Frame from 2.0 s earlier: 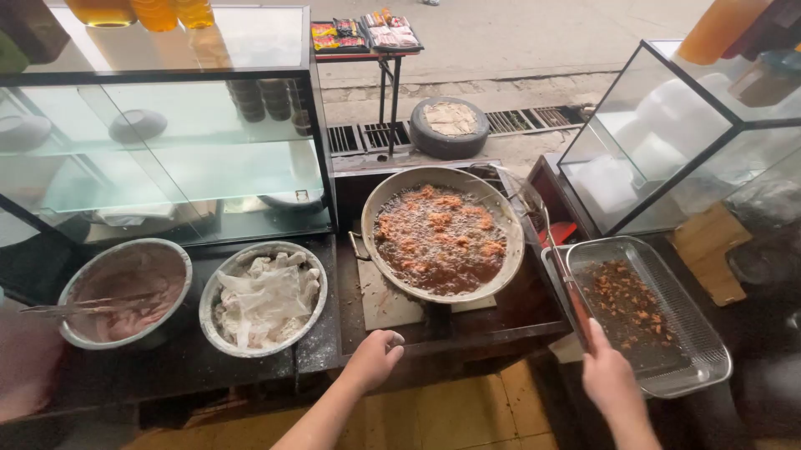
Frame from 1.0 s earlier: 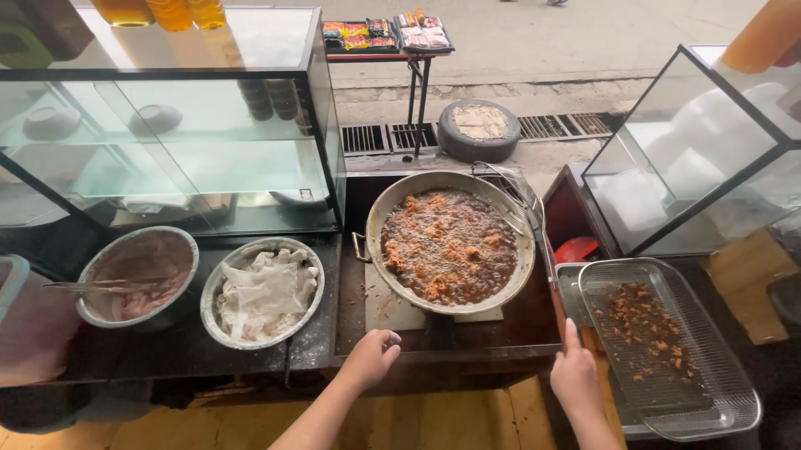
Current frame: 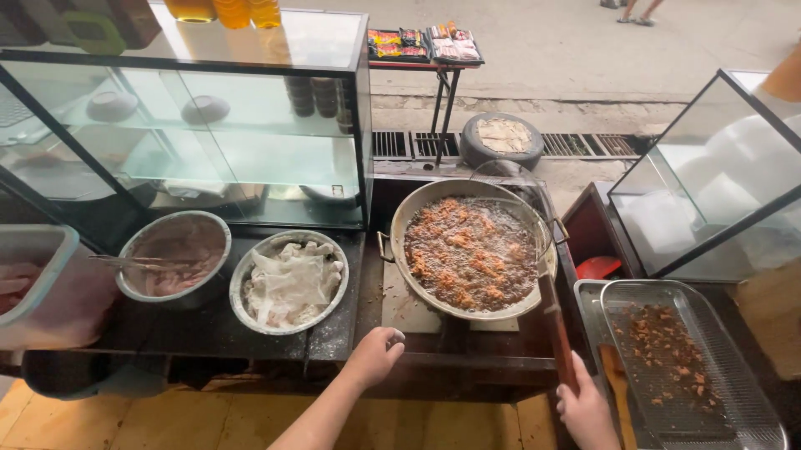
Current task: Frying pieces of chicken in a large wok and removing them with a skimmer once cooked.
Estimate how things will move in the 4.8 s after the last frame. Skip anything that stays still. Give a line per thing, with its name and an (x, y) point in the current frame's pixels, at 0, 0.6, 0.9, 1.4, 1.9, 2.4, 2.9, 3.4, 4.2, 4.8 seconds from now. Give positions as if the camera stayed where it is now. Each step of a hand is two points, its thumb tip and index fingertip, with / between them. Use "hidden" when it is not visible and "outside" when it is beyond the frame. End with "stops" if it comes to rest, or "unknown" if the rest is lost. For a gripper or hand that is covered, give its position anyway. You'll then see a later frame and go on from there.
wire skimmer with wooden handle: (539, 254) (526, 273) (522, 272) (485, 267) (471, 284) (506, 282) (567, 264) (540, 238) (512, 271) (528, 262)
left hand: (398, 349)/(399, 344) (370, 350)/(374, 345) (350, 344)/(356, 338) (329, 342)/(338, 339) (333, 346)/(340, 343) (355, 347)/(360, 343) (394, 345)/(398, 340) (406, 342)/(408, 337) (412, 338)/(414, 333) (406, 334)/(409, 330)
right hand: (566, 393)/(572, 355) (541, 417)/(553, 377) (513, 422)/(534, 386) (454, 404)/(478, 369) (465, 425)/(485, 390) outside/(554, 406) (556, 379)/(575, 349) (551, 343)/(561, 312) (529, 360)/(522, 338) (532, 357)/(531, 332)

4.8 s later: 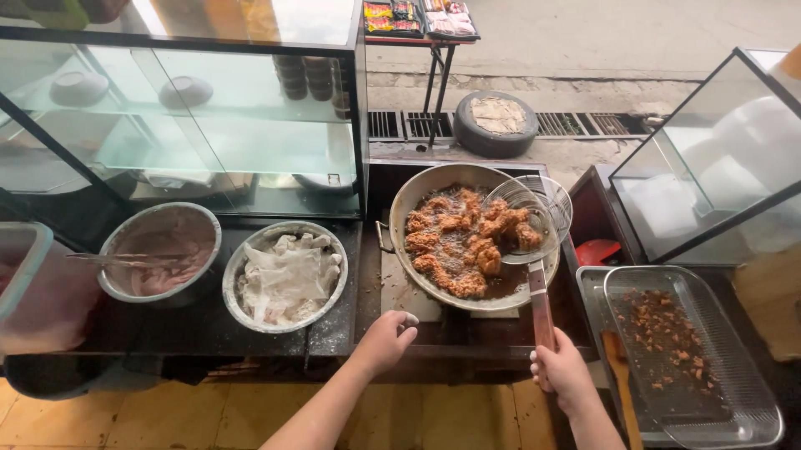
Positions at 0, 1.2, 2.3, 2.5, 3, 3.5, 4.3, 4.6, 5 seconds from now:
wire skimmer with wooden handle: (534, 256) (487, 262) (482, 273) (480, 265) (521, 252) (527, 236) (536, 227) (542, 216) (533, 232)
left hand: (411, 332)/(414, 327) (324, 302)/(308, 326) (315, 308)/(303, 332) (323, 308)/(310, 335) (346, 307)/(339, 332) (388, 308)/(377, 333) (403, 318)/(402, 330) stops
right hand: (539, 353)/(537, 327) (468, 422)/(495, 378) (496, 427)/(512, 389) (491, 424)/(509, 384) (512, 375)/(533, 343) (534, 351)/(547, 318) (560, 346)/(568, 313) (559, 322)/(567, 291) (561, 348)/(567, 313)

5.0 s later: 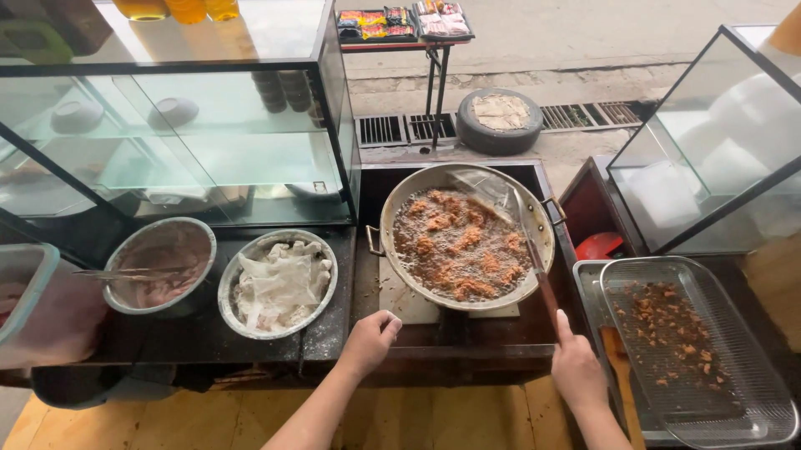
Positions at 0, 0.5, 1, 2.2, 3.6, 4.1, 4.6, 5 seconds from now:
wire skimmer with wooden handle: (524, 231) (518, 259) (507, 245) (512, 281) (568, 252) (557, 234) (542, 223) (518, 211)
left hand: (396, 326)/(395, 332) (409, 325)/(406, 331) (402, 333)/(401, 339) (369, 351)/(369, 357) (419, 353)/(417, 359) (421, 356)/(419, 363) (419, 356)/(417, 363) (413, 357)/(412, 365)
right hand: (558, 349)/(563, 313) (542, 392)/(545, 353) (531, 383)/(536, 341) (526, 431)/(539, 393) (577, 389)/(591, 352) (574, 350)/(584, 312) (578, 328)/(581, 295) (571, 297)/(563, 267)

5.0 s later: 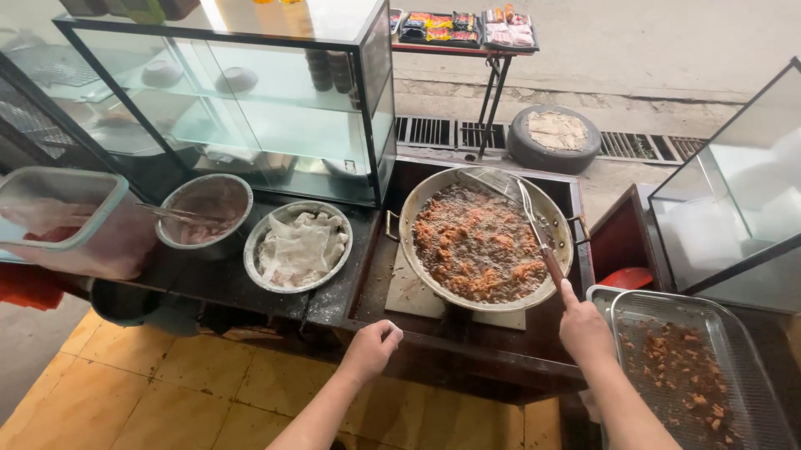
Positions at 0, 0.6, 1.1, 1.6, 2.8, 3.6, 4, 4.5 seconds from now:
wire skimmer with wooden handle: (531, 219) (533, 222) (537, 255) (529, 253) (503, 257) (522, 264) (529, 266) (516, 261)
left hand: (397, 335)/(395, 343) (405, 335)/(402, 342) (405, 339)/(402, 346) (409, 341)/(407, 347) (405, 336)/(402, 342) (412, 339)/(410, 346) (412, 339)/(410, 344) (421, 342)/(419, 350)
right hand: (570, 312)/(567, 281) (547, 338)/(560, 301) (545, 375)/(555, 340) (543, 379)/(551, 341) (529, 367)/(530, 332) (541, 372)/(548, 341) (545, 372)/(554, 343) (535, 369)/(543, 338)

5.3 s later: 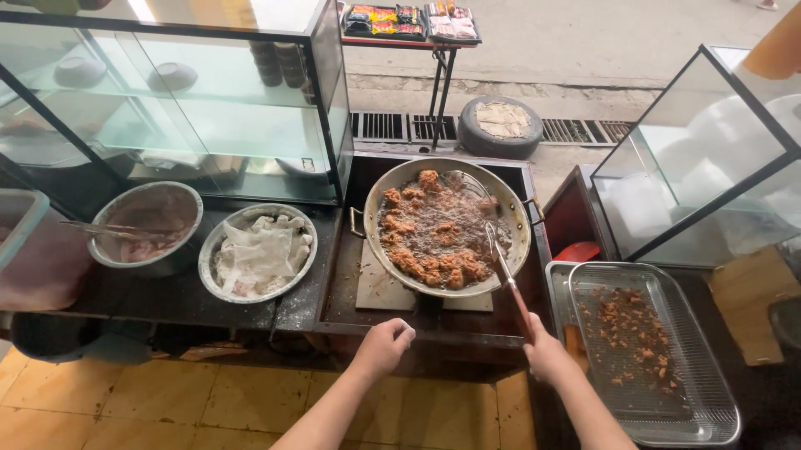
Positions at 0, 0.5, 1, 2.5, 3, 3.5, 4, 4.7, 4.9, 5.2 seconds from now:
wire skimmer with wooden handle: (494, 247) (497, 244) (501, 248) (518, 244) (465, 247) (501, 245) (509, 212) (469, 202) (449, 214) (456, 221)
left hand: (409, 335)/(406, 341) (401, 336)/(400, 343) (395, 335)/(394, 342) (394, 333)/(392, 340) (405, 334)/(402, 341) (400, 335)/(397, 343) (391, 342)/(389, 350) (386, 341)/(385, 351) (380, 340)/(378, 347) (357, 339)/(356, 348)
right hand: (531, 350)/(534, 314) (543, 354)/(543, 320) (544, 352)/(542, 319) (554, 364)/(557, 324) (501, 383)/(502, 340) (547, 380)/(548, 340) (546, 305)/(541, 270) (537, 303)/(523, 268) (521, 321)/(507, 282) (531, 341)/(519, 306)

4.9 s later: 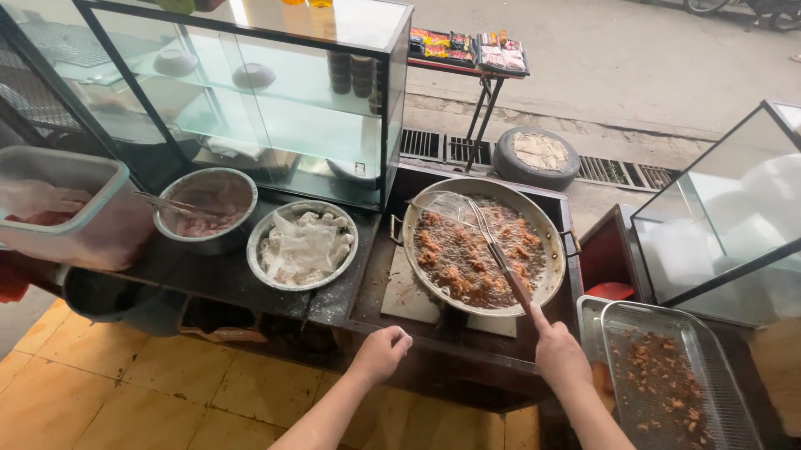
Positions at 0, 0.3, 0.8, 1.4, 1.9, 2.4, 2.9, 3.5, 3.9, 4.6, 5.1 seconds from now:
wire skimmer with wooden handle: (484, 230) (490, 237) (480, 261) (503, 286) (512, 267) (515, 255) (571, 263) (565, 250) (536, 241) (538, 240) (527, 259)
left hand: (406, 343)/(403, 349) (383, 338)/(382, 348) (377, 338)/(375, 344) (366, 342)/(365, 348) (374, 341)/(372, 347) (386, 337)/(385, 345) (415, 342)/(411, 349) (408, 348)/(404, 357) (388, 346)/(385, 354) (368, 337)/(366, 343) (365, 332)/(353, 341)
right hand: (547, 344)/(536, 303) (556, 366)/(546, 328) (480, 400)/(492, 360) (513, 447)/(529, 401) (507, 381)/(525, 348) (529, 389)/(542, 351) (557, 389)/(575, 357) (569, 362)/(582, 330) (553, 341)/(559, 309) (547, 370)/(560, 336) (525, 401)/(541, 366)

